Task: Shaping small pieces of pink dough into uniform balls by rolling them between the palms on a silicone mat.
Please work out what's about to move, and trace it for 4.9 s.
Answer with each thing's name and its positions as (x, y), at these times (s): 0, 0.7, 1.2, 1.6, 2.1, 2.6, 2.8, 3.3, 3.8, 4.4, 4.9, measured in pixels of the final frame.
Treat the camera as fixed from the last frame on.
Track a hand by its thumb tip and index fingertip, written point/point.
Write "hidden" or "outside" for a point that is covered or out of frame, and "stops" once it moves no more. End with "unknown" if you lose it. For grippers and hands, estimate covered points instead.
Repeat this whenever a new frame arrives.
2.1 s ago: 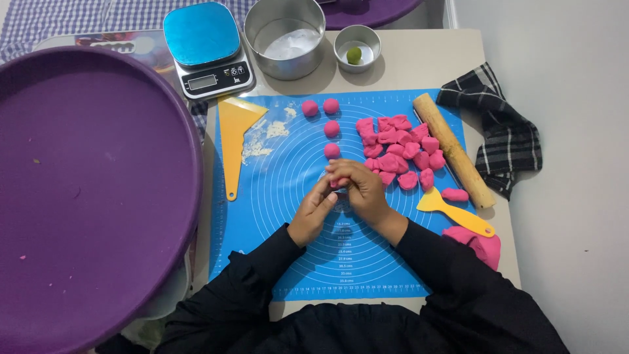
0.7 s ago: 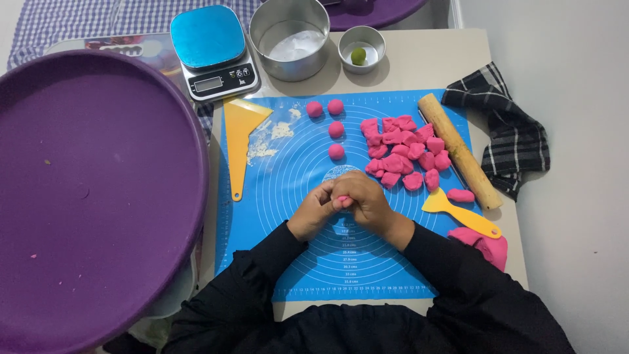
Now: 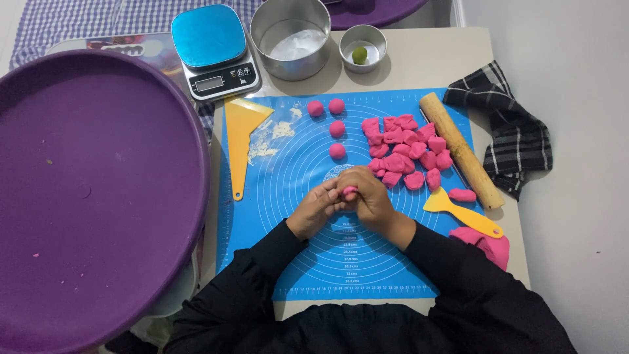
small piece of pink dough: (350, 192) (339, 181) (345, 186) (350, 191) (347, 185) (356, 173) (348, 176) (350, 186) (345, 187) (337, 177) (333, 182)
left hand: (337, 189)/(351, 180) (334, 180)/(340, 173) (340, 190)/(352, 181) (346, 191)/(358, 194) (346, 189)/(354, 194) (335, 182)/(350, 186) (336, 182)/(349, 189) (336, 182)/(351, 191) (335, 184)/(348, 193) (335, 183)/(346, 173) (332, 181)/(341, 168)
right hand: (345, 201)/(337, 193) (328, 199)/(330, 170) (338, 191)/(335, 181) (354, 189)/(338, 183) (346, 188)/(338, 182) (356, 179)/(348, 159) (347, 186)/(342, 173) (359, 180)/(344, 190) (344, 186)/(341, 189) (338, 183)/(337, 160) (329, 192)/(329, 176)

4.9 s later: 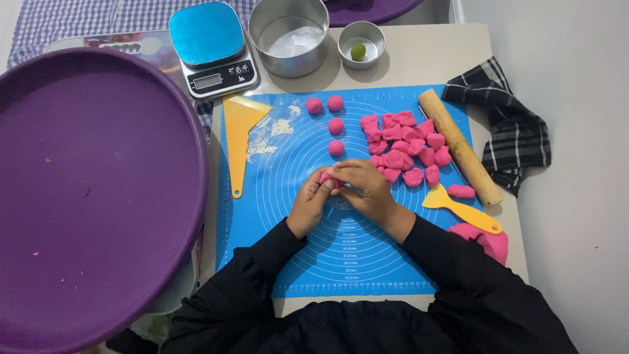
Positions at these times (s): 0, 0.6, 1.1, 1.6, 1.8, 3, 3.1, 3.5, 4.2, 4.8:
small piece of pink dough: (331, 179) (333, 184) (334, 185) (331, 186) (331, 186) (352, 170) (350, 172) (352, 178) stops
left hand: (330, 178)/(340, 165) (331, 182)/(341, 181) (335, 183)/(340, 187) (332, 185)/(343, 183) (330, 188)/(339, 172) (323, 178)/(330, 158) stops
right hand: (328, 189)/(328, 173) (329, 199)/(323, 165) (334, 210)/(322, 169) (333, 203)/(321, 169) (330, 203)/(321, 172) (345, 172)/(338, 154) (346, 171)/(337, 162) (352, 176)/(341, 176) (342, 180)/(333, 181) (343, 185)/(338, 169)

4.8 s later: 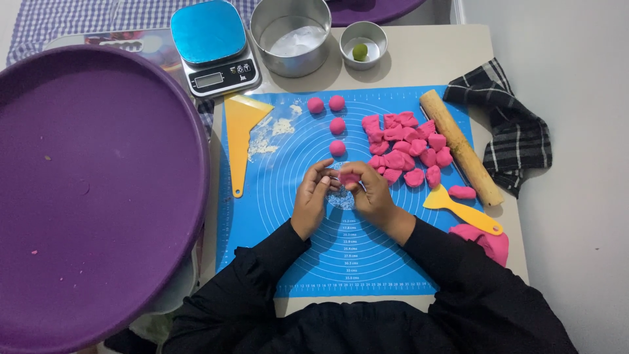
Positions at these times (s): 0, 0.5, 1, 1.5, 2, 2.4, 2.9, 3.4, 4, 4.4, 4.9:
small piece of pink dough: (349, 179) (351, 188) (342, 183) (346, 183) (332, 181) (331, 184) (338, 183) (330, 182) (325, 183) (331, 184) (344, 185)
left hand: (325, 177)/(332, 159) (328, 180)/(338, 163) (329, 182)/(337, 163) (338, 187)/(344, 165) (336, 179)/(341, 179) (328, 178)/(335, 191) (335, 182)/(341, 186) (328, 176)/(338, 185) (325, 177)/(332, 189) (331, 184)/(344, 179) (342, 191)/(352, 177)
right hand: (344, 184)/(339, 168) (354, 189)/(340, 185) (335, 185)/(330, 173) (353, 190)/(333, 171) (330, 199)/(328, 159) (330, 198)/(324, 165) (338, 195)/(328, 168) (327, 194)/(322, 164) (325, 198)/(320, 168) (330, 194)/(325, 172) (344, 191)/(337, 185)

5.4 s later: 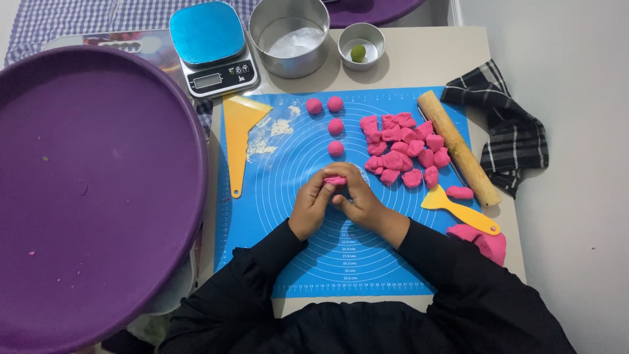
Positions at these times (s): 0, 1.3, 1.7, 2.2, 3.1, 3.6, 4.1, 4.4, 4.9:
small piece of pink dough: (335, 181) (350, 185) (335, 187) (323, 183) (328, 183) (334, 184) (326, 182) (322, 183) (328, 185)
left hand: (331, 181)/(343, 174) (345, 196)/(350, 179) (339, 193)/(341, 181) (323, 180)/(330, 187) (326, 179)/(339, 188) (337, 187)/(344, 177) (321, 181)/(337, 175) (317, 175)/(332, 176) (338, 189)/(342, 184)
right hand: (334, 202)/(325, 172) (350, 192)/(339, 185) (352, 200)/(320, 176) (321, 203)/(318, 167) (321, 197)/(320, 168) (335, 194)/(327, 173) (339, 191)/(320, 174) (323, 195)/(320, 174) (329, 201)/(324, 173)

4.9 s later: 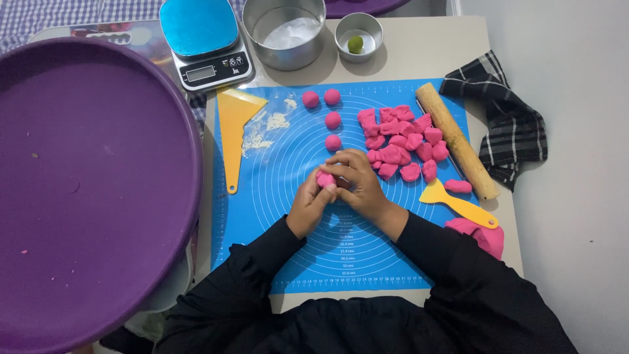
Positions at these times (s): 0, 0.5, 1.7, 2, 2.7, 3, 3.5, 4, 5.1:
small piece of pink dough: (325, 180) (324, 187) (316, 178) (314, 179) (311, 184) (316, 188) (320, 178) (318, 181) (330, 187)
left hand: (336, 183)/(340, 179) (323, 179)/(336, 186) (332, 176)/(334, 180) (327, 172)/(338, 175) (326, 173)/(330, 191) (317, 171)/(331, 185) (328, 177)/(332, 163) (319, 172)/(330, 186) (332, 186)/(334, 161)
right hand: (327, 196)/(322, 167) (321, 209)/(315, 172) (316, 198)/(314, 163) (316, 194)/(314, 165) (315, 194)/(317, 161) (315, 195)/(315, 164) (324, 186)/(317, 164) (320, 193)/(316, 168) (328, 196)/(330, 183)

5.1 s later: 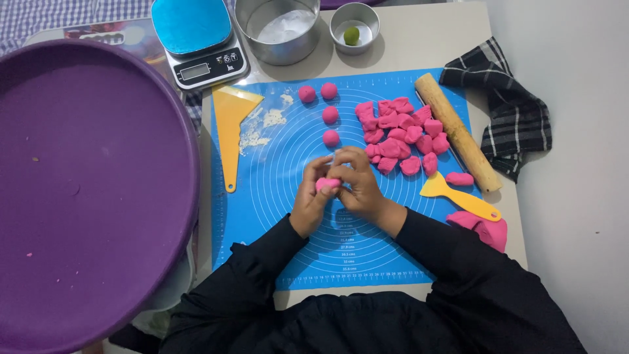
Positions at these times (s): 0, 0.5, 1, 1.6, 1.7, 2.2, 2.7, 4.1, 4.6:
small piece of pink dough: (327, 184) (332, 172) (329, 169) (327, 169) (327, 171) (328, 173) (333, 174) (332, 168) (337, 163)
left hand: (329, 183)/(331, 157) (325, 174)/(333, 166) (322, 170)/(323, 159) (317, 167)/(326, 156) (324, 171)/(329, 154) (327, 173)/(330, 152) (337, 181)/(336, 155) (328, 172)/(331, 162) (329, 173)/(326, 162)
right hand: (325, 192)/(328, 180) (326, 184)/(326, 160) (329, 175)/(327, 160) (324, 181)/(331, 172) (323, 181)/(333, 174) (324, 182)/(325, 160) (332, 176)/(331, 167) (329, 175)/(333, 162) (340, 166)/(340, 158)

